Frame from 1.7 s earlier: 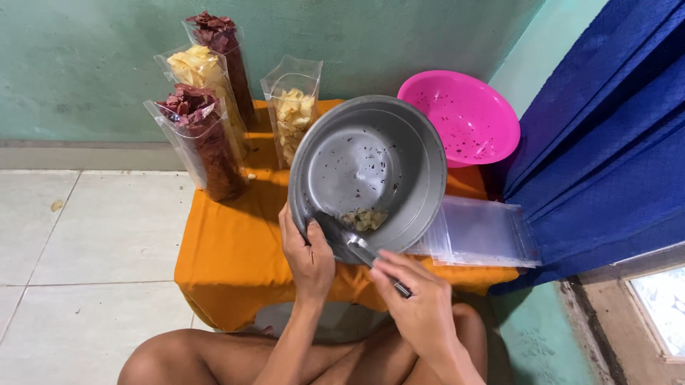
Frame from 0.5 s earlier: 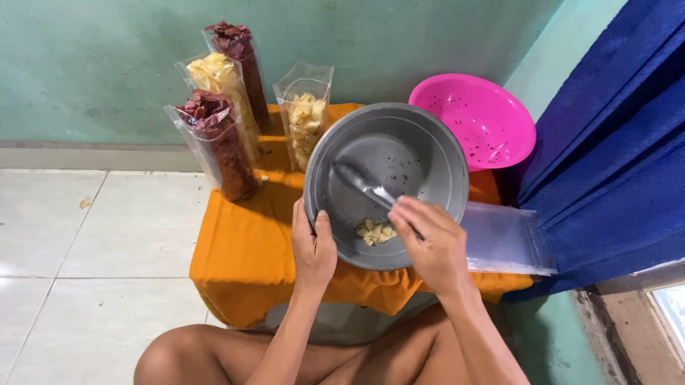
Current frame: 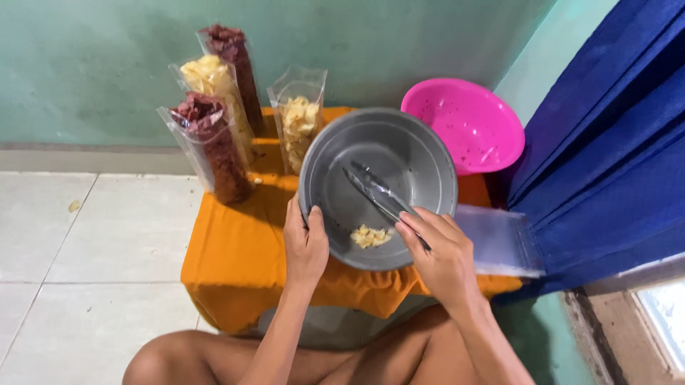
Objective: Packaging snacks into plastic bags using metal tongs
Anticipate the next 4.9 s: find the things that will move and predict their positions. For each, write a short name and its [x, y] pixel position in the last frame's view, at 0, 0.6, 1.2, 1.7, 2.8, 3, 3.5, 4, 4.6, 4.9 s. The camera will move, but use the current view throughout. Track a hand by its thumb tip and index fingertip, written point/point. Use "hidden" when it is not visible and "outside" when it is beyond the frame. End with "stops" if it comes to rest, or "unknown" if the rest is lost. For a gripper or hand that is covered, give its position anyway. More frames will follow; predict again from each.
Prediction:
gray plastic bowl: [378, 188] [377, 185] [371, 197] [375, 191] [393, 99] [359, 109] [350, 123] stops
metal tongs: [385, 200] [393, 217] [423, 210] [386, 208] [404, 116] [367, 123] [358, 134] stops
partly filled clear bag of yellow chips: [299, 120] [299, 120] [299, 120] [299, 120] [283, 164] [275, 177] [288, 180] [277, 187] [274, 187] [281, 185]
left hand: [313, 210]/[312, 187] [315, 211]/[315, 191] [310, 216]/[309, 191] [303, 200]/[312, 190] [313, 187]/[271, 160] [307, 203]/[254, 170] [310, 214]/[276, 196] [304, 222]/[264, 198] [299, 224]/[260, 200] [297, 224]/[261, 197]
right hand: [399, 226]/[400, 218] [411, 248]/[413, 237] [428, 222]/[450, 198] [427, 218]/[459, 191] [449, 102]/[438, 121] [407, 113]/[418, 122] [368, 190]/[400, 165] [353, 208]/[364, 186] [342, 216]/[348, 198] [344, 214]/[348, 199]

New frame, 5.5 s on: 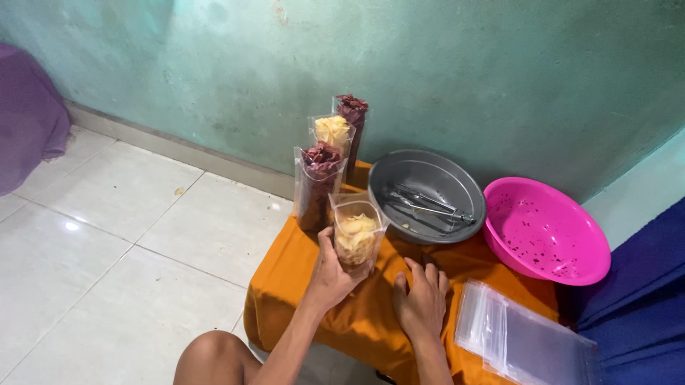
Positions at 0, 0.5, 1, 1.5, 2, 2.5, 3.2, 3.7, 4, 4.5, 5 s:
gray plastic bowl: [427, 198] [427, 198] [427, 198] [427, 197] [480, 181] [482, 210] [460, 193] [449, 193] [437, 192] [428, 199] [428, 199]
metal tongs: [430, 211] [430, 211] [430, 211] [430, 211] [485, 194] [486, 221] [517, 227] [458, 239] [452, 228] [463, 211] [427, 209]
partly filled clear bag of yellow chips: [355, 235] [361, 229] [374, 211] [369, 225] [370, 226] [370, 226] [370, 226] [370, 226] [370, 226] [370, 226] [368, 219]
left hand: [374, 263]/[343, 232] [371, 257]/[340, 220] [392, 224]/[365, 185] [392, 248]/[347, 213] [401, 283]/[397, 279] [426, 236]/[430, 235] [414, 225]/[419, 232] [410, 225]/[400, 207] [407, 208]/[392, 201] [383, 289]/[394, 291] [386, 252]/[356, 208]
right hand: [402, 273]/[408, 260] [409, 270]/[411, 256] [409, 275]/[412, 257] [447, 227]/[468, 251] [490, 230]/[496, 223] [508, 256]/[525, 253] [542, 231]/[550, 226] [492, 238]/[494, 261] [482, 226]/[478, 241] [494, 214]/[484, 231] [461, 217]/[454, 215]

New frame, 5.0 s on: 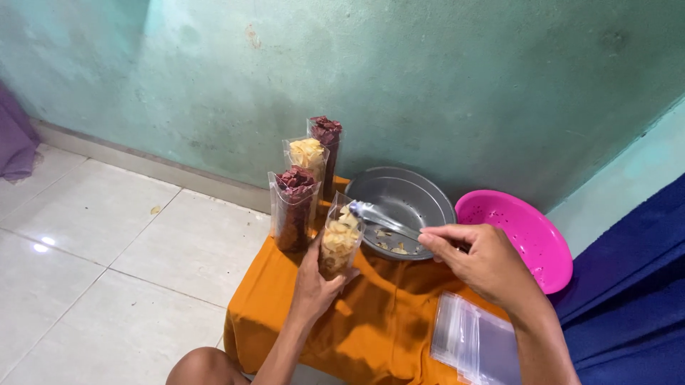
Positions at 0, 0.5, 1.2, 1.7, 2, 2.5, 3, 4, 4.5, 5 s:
metal tongs: [396, 226] [409, 206] [393, 216] [401, 230] [395, 229] [400, 212] [408, 237] [400, 227] stops
partly filled clear bag of yellow chips: [340, 238] [338, 240] [333, 238] [332, 234] [334, 235] [345, 237] [338, 241] [352, 254] [354, 249] [347, 256]
left hand: [358, 270]/[328, 228] [353, 263]/[322, 231] [352, 260]/[323, 233] [354, 255]/[325, 232] [353, 258]/[324, 234] [358, 262]/[323, 226] [358, 268]/[319, 234] [336, 298]/[317, 237] [362, 280]/[350, 235] [354, 287]/[344, 252]
right hand: [422, 238]/[418, 235] [437, 222]/[432, 219] [400, 213]/[408, 224] [409, 219]/[443, 239] [405, 222]/[422, 241] [433, 213]/[424, 223] [416, 240]/[428, 236] [339, 285]/[356, 268] [331, 290]/[350, 262] [334, 294]/[348, 266]

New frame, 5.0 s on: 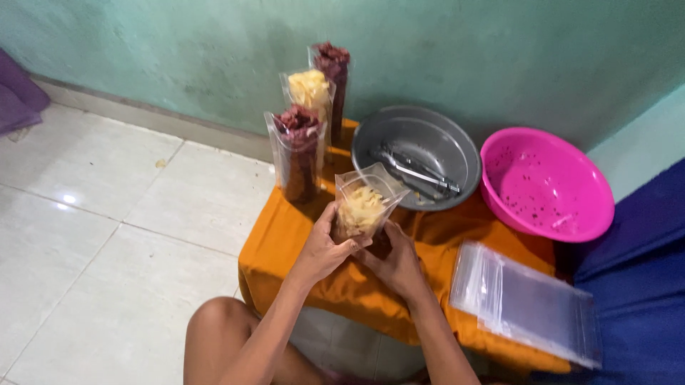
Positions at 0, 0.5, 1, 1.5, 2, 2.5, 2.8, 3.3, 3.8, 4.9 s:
partly filled clear bag of yellow chips: [364, 209] [364, 204] [362, 208] [363, 209] [364, 214] [362, 212] [363, 213] [359, 213] [278, 221] [353, 205]
left hand: [373, 242]/[361, 204] [382, 249]/[354, 212] [379, 251]/[353, 218] [378, 251]/[355, 219] [377, 252]/[355, 220] [375, 253]/[353, 217] [376, 250]/[354, 216] [370, 252]/[353, 216] [294, 257]/[274, 224] [359, 240]/[340, 196]
right hand: [351, 249]/[366, 219] [350, 255]/[368, 219] [392, 312]/[369, 262] [368, 303]/[370, 258] [373, 292]/[373, 260] [378, 286]/[375, 262] [391, 274]/[384, 258] [394, 264]/[390, 249] [332, 200]/[322, 163] [372, 237]/[362, 217]

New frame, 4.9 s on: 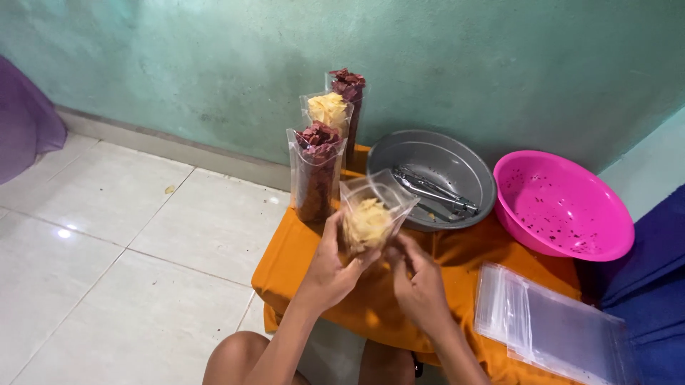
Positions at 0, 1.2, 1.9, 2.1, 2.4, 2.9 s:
partly filled clear bag of yellow chips: [370, 219] [376, 218] [378, 208] [376, 213] [373, 218] [374, 219]
left hand: [379, 252]/[357, 210] [325, 247]/[337, 218] [391, 235]/[363, 177] [383, 237]/[364, 198] [372, 246]/[364, 218] [334, 245]/[334, 222]
right hand: [390, 252]/[379, 233] [358, 257]/[392, 224] [366, 264]/[402, 223] [367, 262]/[400, 218] [368, 266]/[401, 221] [354, 255]/[382, 224]

